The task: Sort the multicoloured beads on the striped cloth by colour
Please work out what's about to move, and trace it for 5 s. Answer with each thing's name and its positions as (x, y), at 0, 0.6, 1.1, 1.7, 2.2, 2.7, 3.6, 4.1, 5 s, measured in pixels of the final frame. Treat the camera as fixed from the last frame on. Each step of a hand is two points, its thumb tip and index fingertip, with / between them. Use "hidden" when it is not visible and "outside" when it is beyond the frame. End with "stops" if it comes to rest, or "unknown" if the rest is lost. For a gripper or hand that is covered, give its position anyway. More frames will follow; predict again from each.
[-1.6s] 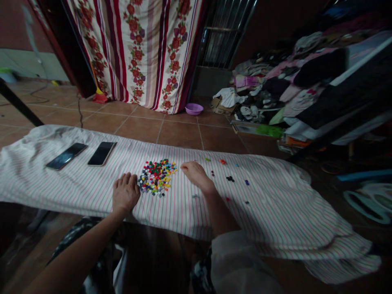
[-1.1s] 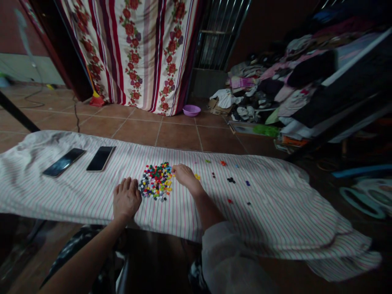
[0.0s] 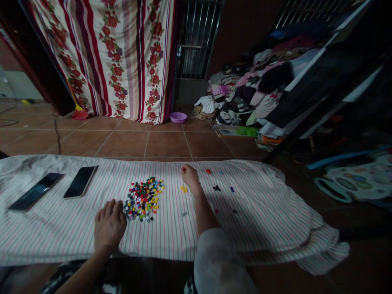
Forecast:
right hand: (184, 171)/(181, 170) (184, 174)/(180, 174) (181, 174)/(177, 170) (183, 173)/(179, 172) (179, 173)/(174, 171) (167, 184)/(161, 183) (166, 182)/(160, 183) (167, 181)/(162, 179) (153, 192)/(150, 194)

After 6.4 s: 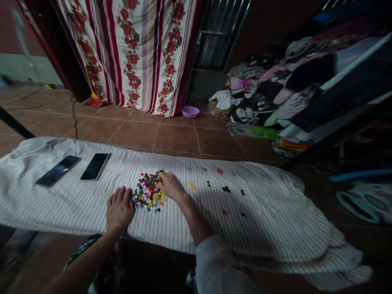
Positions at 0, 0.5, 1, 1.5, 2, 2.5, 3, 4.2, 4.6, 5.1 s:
black bead: hidden hidden (167, 177) (181, 172) (187, 173) (200, 169) (244, 174) (232, 190) stops
right hand: (161, 182)/(157, 182) (161, 185)/(158, 184) (169, 182)/(164, 180) (183, 175)/(178, 173) (189, 175)/(183, 173) (200, 171)/(196, 167) (244, 175)/(240, 170) (235, 192)/(227, 188) (231, 191)/(227, 187) (232, 190)/(226, 186)

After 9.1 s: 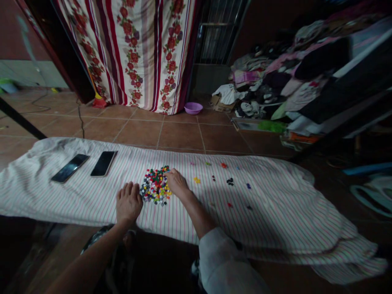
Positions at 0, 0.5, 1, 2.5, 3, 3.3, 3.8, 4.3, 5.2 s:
dark bead: hidden hidden (164, 173) (261, 228) (251, 212) (242, 196) (237, 182) (232, 181) hidden
left hand: (137, 193)/(137, 185) (137, 194)/(137, 185) (137, 194)/(137, 185) (137, 212)/(133, 197) unknown
right hand: (169, 177)/(163, 177) (167, 176)/(163, 177) (165, 176)/(162, 175) (261, 231)/(257, 224) (251, 214)/(250, 209) (241, 200)/(238, 194) (239, 187)/(234, 181) (236, 185)/(230, 180) (254, 212)/(244, 204)

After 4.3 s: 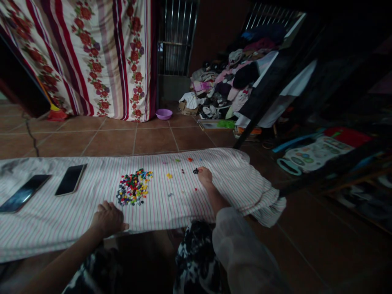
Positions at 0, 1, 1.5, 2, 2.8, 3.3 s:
right hand: (201, 173)/(196, 170) (214, 190)/(207, 187) (213, 191)/(208, 188) (204, 192)/(201, 183) (151, 200)/(146, 198) (143, 193)/(139, 189)

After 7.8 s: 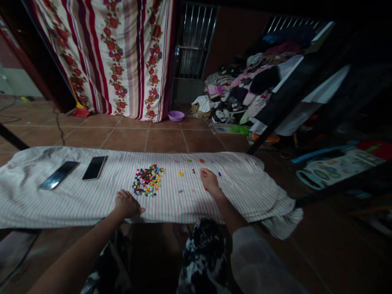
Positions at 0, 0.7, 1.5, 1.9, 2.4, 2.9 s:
right hand: (203, 175)/(198, 171) (152, 184)/(149, 185) (149, 182)/(147, 182) stops

